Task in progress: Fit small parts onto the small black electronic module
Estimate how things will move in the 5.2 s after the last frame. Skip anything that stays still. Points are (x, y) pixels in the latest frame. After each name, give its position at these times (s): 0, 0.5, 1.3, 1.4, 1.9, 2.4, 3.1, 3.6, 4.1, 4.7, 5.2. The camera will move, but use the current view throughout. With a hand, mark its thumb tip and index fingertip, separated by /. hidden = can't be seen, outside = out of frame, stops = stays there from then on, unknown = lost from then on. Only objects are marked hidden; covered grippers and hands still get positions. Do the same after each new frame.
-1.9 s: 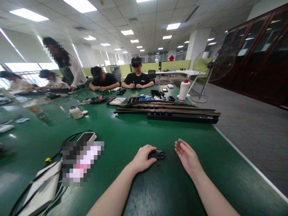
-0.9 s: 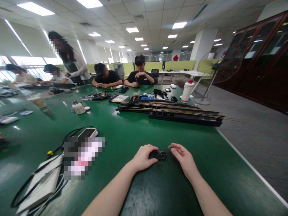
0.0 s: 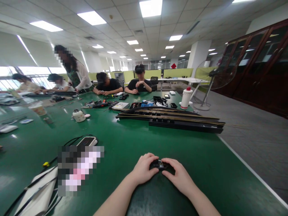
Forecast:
tiny silver and black part: (160, 162) (161, 162) (161, 163) (161, 163) (161, 162) (162, 164) (161, 164) (163, 162) (171, 157) (177, 153) (177, 153)
left hand: (157, 171)/(159, 159) (155, 168)/(159, 157) (154, 163)/(159, 157) (154, 162)/(159, 158) (155, 166)/(159, 157) (159, 171)/(159, 159) (160, 175)/(160, 162) (159, 174)/(160, 162) (158, 173)/(160, 161) (159, 173)/(160, 161) (159, 170)/(160, 159)
right hand: (164, 171)/(161, 161) (166, 169)/(163, 160) (166, 167)/(163, 160) (166, 167)/(163, 160) (165, 169)/(163, 160) (165, 170)/(162, 162) (164, 173)/(161, 166) (167, 166)/(165, 161) (171, 160)/(172, 157) (180, 155)/(177, 151) (181, 154)/(178, 151)

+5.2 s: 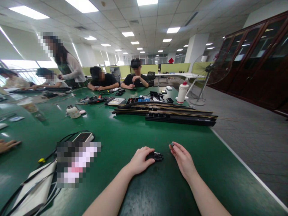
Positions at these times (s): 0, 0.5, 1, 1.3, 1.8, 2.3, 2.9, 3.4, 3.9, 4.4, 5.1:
tiny silver and black part: (171, 145) (171, 145) (167, 146) (163, 150) (156, 154) stops
right hand: (174, 146)/(172, 143) (173, 146)/(172, 143) (168, 149)/(167, 145) (163, 153)/(163, 148) (159, 160)/(156, 156) (159, 161)/(156, 157) (160, 161)/(157, 153) (161, 159)/(158, 151) stops

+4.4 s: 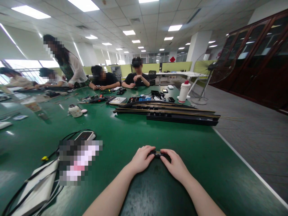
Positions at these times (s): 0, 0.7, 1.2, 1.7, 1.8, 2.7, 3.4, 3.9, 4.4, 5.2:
tiny silver and black part: (158, 153) (158, 153) (157, 153) (158, 154) (158, 154) (162, 150) (169, 146) (172, 145) (173, 144) (169, 146)
left hand: (153, 155)/(156, 149) (152, 158)/(156, 149) (153, 161)/(156, 150) (154, 163)/(155, 150) (154, 163)/(155, 151) (154, 161)/(156, 149) stops
right hand: (162, 156)/(160, 152) (162, 158)/(159, 152) (160, 162)/(158, 155) (160, 162)/(157, 157) (160, 161)/(157, 157) (164, 153)/(163, 149) (170, 148)/(169, 143) (174, 146)/(173, 142) (175, 145)/(174, 142) (171, 148)/(170, 144)

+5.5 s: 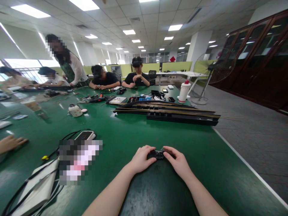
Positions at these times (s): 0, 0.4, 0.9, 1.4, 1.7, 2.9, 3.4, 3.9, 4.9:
tiny silver and black part: (162, 149) (158, 152) (157, 152) (158, 152) stops
right hand: (164, 153)/(163, 148) (161, 157)/(157, 153) (160, 159)/(156, 155) (162, 158)/(159, 149) stops

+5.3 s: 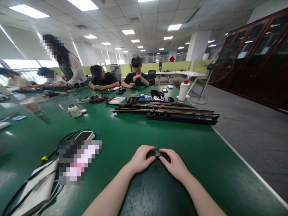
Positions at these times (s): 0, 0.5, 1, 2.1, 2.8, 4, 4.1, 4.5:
tiny silver and black part: (158, 154) (158, 154) (157, 152) (165, 148) (169, 146) (166, 146) (165, 147) (158, 152)
right hand: (161, 157)/(159, 151) (161, 156)/(159, 151) (159, 160)/(157, 153) (165, 150)/(166, 146) (170, 147)/(169, 143) (167, 149)/(167, 145) (165, 150)/(165, 146) (161, 155)/(159, 151)

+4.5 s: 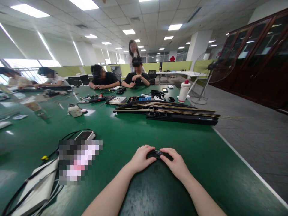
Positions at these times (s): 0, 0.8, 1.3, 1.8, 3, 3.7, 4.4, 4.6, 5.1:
tiny silver and black part: (158, 152) (158, 152) (158, 152) (158, 152) (157, 153) (158, 153) (163, 149) (165, 148) (169, 146)
left hand: (155, 160)/(156, 149) (154, 156)/(156, 148) (152, 153)/(155, 148) (151, 153)/(154, 147) (155, 161)/(156, 150) stops
right hand: (161, 155)/(160, 151) (161, 157)/(158, 150) (162, 156)/(159, 150) (162, 156)/(159, 150) (160, 160)/(157, 153) (160, 159)/(158, 155) (164, 152)/(164, 149) (165, 151)/(166, 147) (171, 147)/(171, 144)

